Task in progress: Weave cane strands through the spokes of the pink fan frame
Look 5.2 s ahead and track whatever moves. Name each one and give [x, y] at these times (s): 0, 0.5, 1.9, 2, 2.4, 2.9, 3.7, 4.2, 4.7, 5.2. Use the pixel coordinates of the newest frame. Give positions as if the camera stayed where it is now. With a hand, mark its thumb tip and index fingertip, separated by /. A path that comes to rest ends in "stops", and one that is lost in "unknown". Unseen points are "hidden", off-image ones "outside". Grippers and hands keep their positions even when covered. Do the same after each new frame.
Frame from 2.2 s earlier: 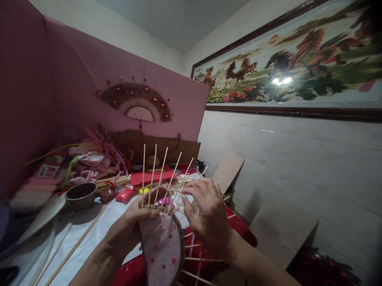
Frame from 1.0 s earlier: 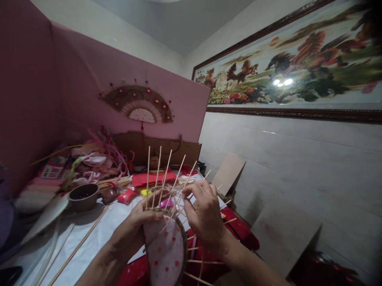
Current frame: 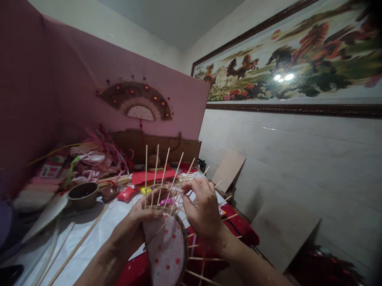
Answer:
pink fan frame with wooden spokes: [171, 235] [171, 236] [170, 233] [170, 233] [171, 233] [171, 233] [170, 230] [168, 227] stops
thin cane weaving strand: [175, 203] [175, 202] [174, 199] [174, 199] [174, 199] [175, 198] [184, 200] [186, 200] [181, 198] [161, 191]
left hand: [163, 212]/[166, 189] [163, 211]/[165, 188] [162, 212]/[164, 185] [163, 211]/[163, 184] [162, 210]/[163, 184] [162, 211]/[161, 182] [159, 209]/[159, 181] [156, 206]/[155, 179] [159, 207]/[159, 182] [161, 207]/[160, 183]
right hand: [187, 194]/[182, 192] [187, 194]/[183, 193] [192, 194]/[184, 183] [193, 194]/[184, 183] [194, 194]/[184, 183] [194, 192]/[182, 186] [234, 205]/[239, 203] [255, 222]/[253, 232] [220, 199]/[216, 196] [161, 186]/[161, 186]

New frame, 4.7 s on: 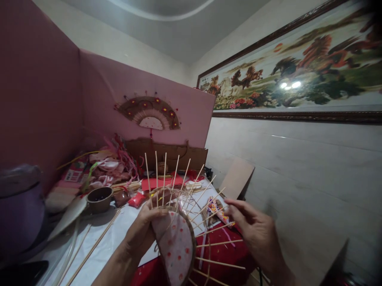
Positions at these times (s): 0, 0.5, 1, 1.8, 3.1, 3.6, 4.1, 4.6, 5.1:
pink fan frame with wooden spokes: [178, 233] [177, 232] [177, 233] [175, 238] [175, 240] [175, 239] [175, 239] [175, 240] [178, 242]
thin cane weaving strand: [191, 204] [171, 196] [172, 198] [168, 196] [167, 198] [167, 198] [166, 197] [166, 200] [170, 200]
left hand: [170, 212]/[170, 188] [172, 212]/[171, 188] [174, 206]/[173, 191] [165, 193]/[167, 193] [167, 195]/[169, 199] [166, 195]/[168, 200] [166, 195]/[167, 200] [168, 195]/[167, 199] [171, 197]/[171, 201]
right hand: [229, 206]/[225, 204] [172, 192]/[172, 192] [174, 191]/[173, 193] [170, 193]/[170, 195] [169, 198]/[171, 201] [170, 198]/[172, 200] [168, 198]/[173, 203] [169, 196]/[172, 202] [176, 198]/[175, 205]

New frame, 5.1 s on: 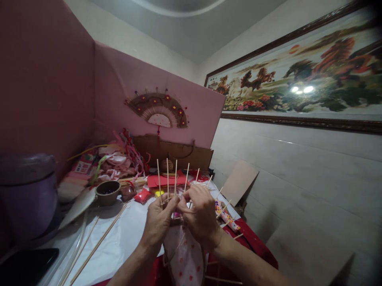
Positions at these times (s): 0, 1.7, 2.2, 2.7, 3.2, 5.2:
pink fan frame with wooden spokes: [187, 241] [189, 243] [189, 243] [187, 244] [190, 243] [189, 220]
thin cane weaving strand: [178, 199] hidden [194, 212] [193, 212] [179, 206] [175, 206]
left hand: [180, 196]/[180, 199] [175, 195]/[175, 196] [175, 195]/[175, 196] [179, 195]/[177, 197] [177, 194]/[178, 199] [162, 190]/[161, 185]

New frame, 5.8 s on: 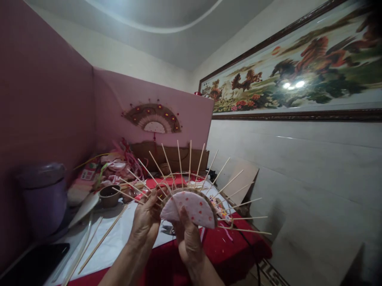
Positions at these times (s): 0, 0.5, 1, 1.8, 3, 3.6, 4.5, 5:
pink fan frame with wooden spokes: [189, 202] [206, 199] [203, 203] [184, 197] [169, 193] [168, 195] [162, 194] [170, 198]
thin cane weaving strand: [173, 195] [185, 187] [171, 199] [172, 169] [192, 201] [196, 192] [198, 194] [201, 189]
left hand: [159, 192]/[156, 188] [161, 212]/[160, 209] [162, 214]/[158, 210] [179, 193]/[178, 196] [171, 194]/[170, 189] [175, 203]/[175, 198] [170, 201]/[169, 197] [179, 206]/[177, 203]
right hand: [182, 208]/[180, 203] [197, 203]/[197, 204] [209, 205]/[198, 203] [190, 194]/[175, 204] [202, 202]/[204, 206] [198, 189]/[198, 193] [230, 193]/[229, 195] [210, 184]/[209, 185]

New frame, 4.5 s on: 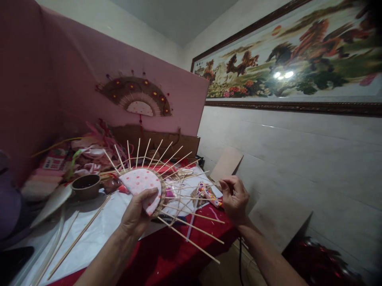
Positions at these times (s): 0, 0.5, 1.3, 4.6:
pink fan frame with wooden spokes: [150, 185] [159, 189] hidden [152, 182]
left hand: [158, 192]/[158, 188] [169, 197]/[167, 194] unknown
right hand: [222, 181]/[221, 183] [203, 173]/[201, 174] [215, 174]/[214, 176] unknown

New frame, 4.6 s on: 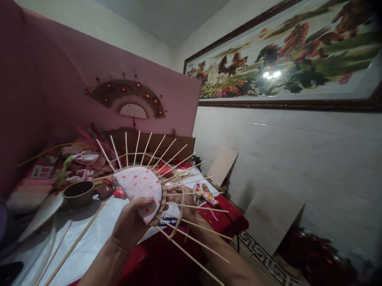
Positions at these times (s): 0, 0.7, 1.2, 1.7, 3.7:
thin cane weaving strand: hidden hidden [191, 184] [191, 181] [182, 191]
left hand: [154, 201]/[153, 199] [153, 202]/[155, 194] [152, 201]/[151, 196] [150, 201]/[150, 197] [150, 197]/[153, 192]

